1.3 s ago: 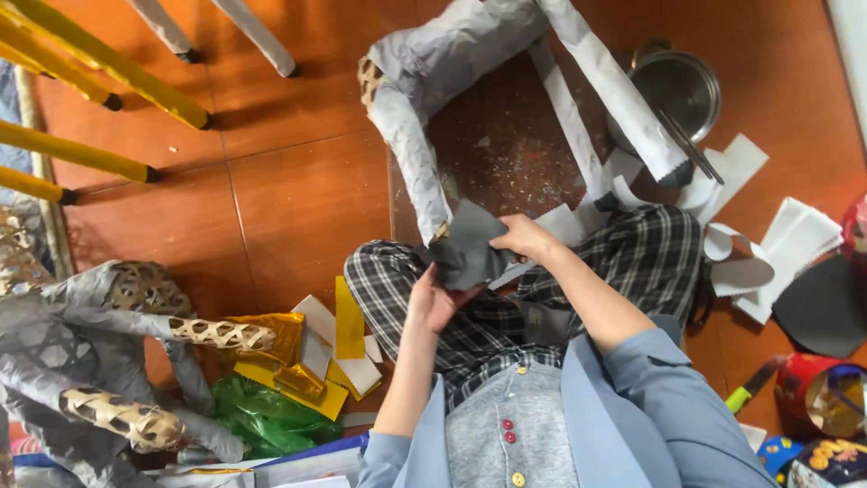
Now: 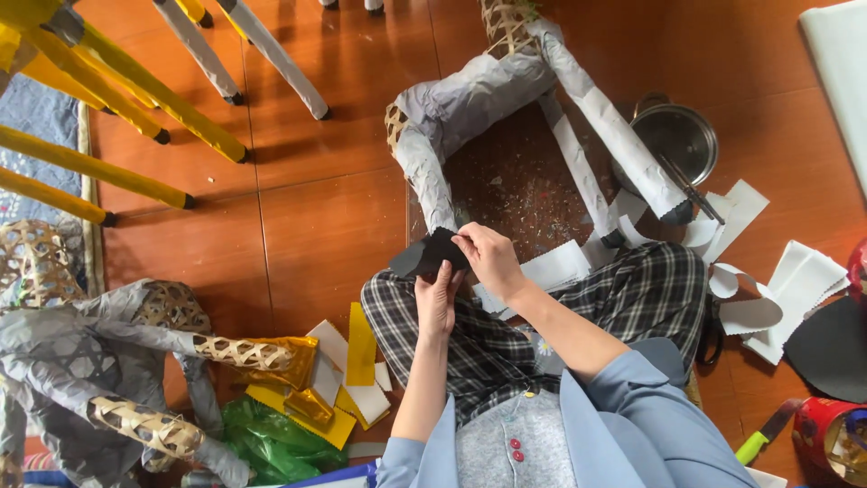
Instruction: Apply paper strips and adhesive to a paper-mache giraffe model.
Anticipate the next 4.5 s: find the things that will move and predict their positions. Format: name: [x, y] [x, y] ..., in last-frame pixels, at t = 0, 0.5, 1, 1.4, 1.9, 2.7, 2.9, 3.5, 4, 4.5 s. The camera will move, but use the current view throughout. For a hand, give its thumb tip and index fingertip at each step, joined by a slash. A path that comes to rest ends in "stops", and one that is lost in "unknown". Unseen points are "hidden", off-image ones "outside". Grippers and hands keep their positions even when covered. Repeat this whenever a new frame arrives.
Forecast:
black paper piece: [431, 256] [434, 259] [454, 265] [463, 273] [463, 269] [460, 260] [455, 260] [453, 266] [443, 263] [433, 261]
paper-mache giraffe model with bare woven neck: [467, 98] [467, 98] [467, 98] [467, 98] [473, 120] [461, 108] [461, 109] [463, 107] [489, 103] [483, 112]
left hand: [445, 263]/[437, 252] [442, 255]/[443, 249] [443, 249]/[430, 236] [454, 252]/[440, 233] [454, 251]/[440, 230] [455, 239]/[451, 229] [452, 238]/[451, 228] [446, 229]/[455, 231] [435, 231]/[451, 224] [433, 232]/[437, 239]
right hand: [455, 237]/[463, 235] [442, 232]/[457, 215] [438, 248]/[452, 204] [438, 257]/[444, 220] [480, 230]/[468, 224] [461, 247]/[466, 247] [462, 255]/[461, 241] [454, 237]/[451, 233] [425, 262]/[428, 229] [623, 237]/[622, 232]

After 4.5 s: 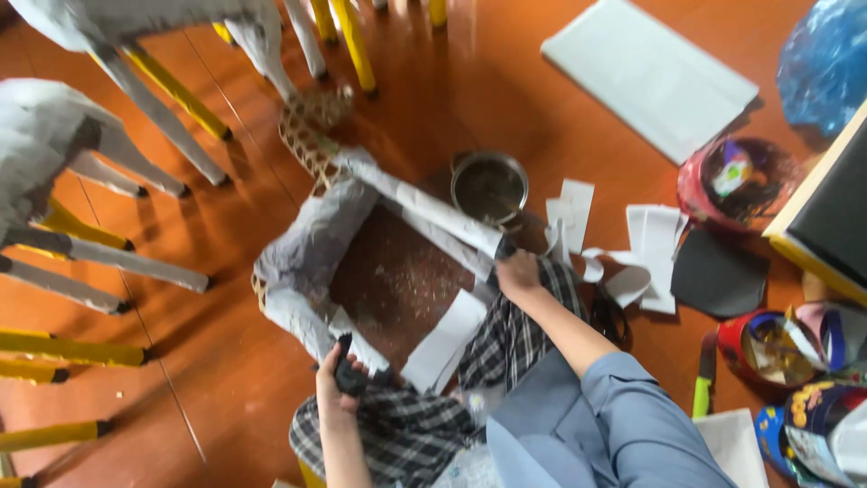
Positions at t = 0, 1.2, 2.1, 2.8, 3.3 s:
black paper piece: [348, 371] [346, 381] [346, 375] [358, 391] hidden
long curled white paper strip: [606, 266] [606, 266] [588, 268] [424, 307] [417, 337]
paper-mache giraffe model with bare woven neck: [318, 233] [323, 246] [317, 235] [311, 255] [313, 257]
left hand: [335, 345]/[344, 349] [336, 354]/[345, 360] [336, 349]/[344, 352] [328, 367]/[342, 347] [314, 367]/[352, 353]
right hand: [503, 268]/[501, 263] [494, 261]/[488, 249] [455, 228]/[462, 221] [330, 380]/[313, 378] [340, 396]/[321, 390]

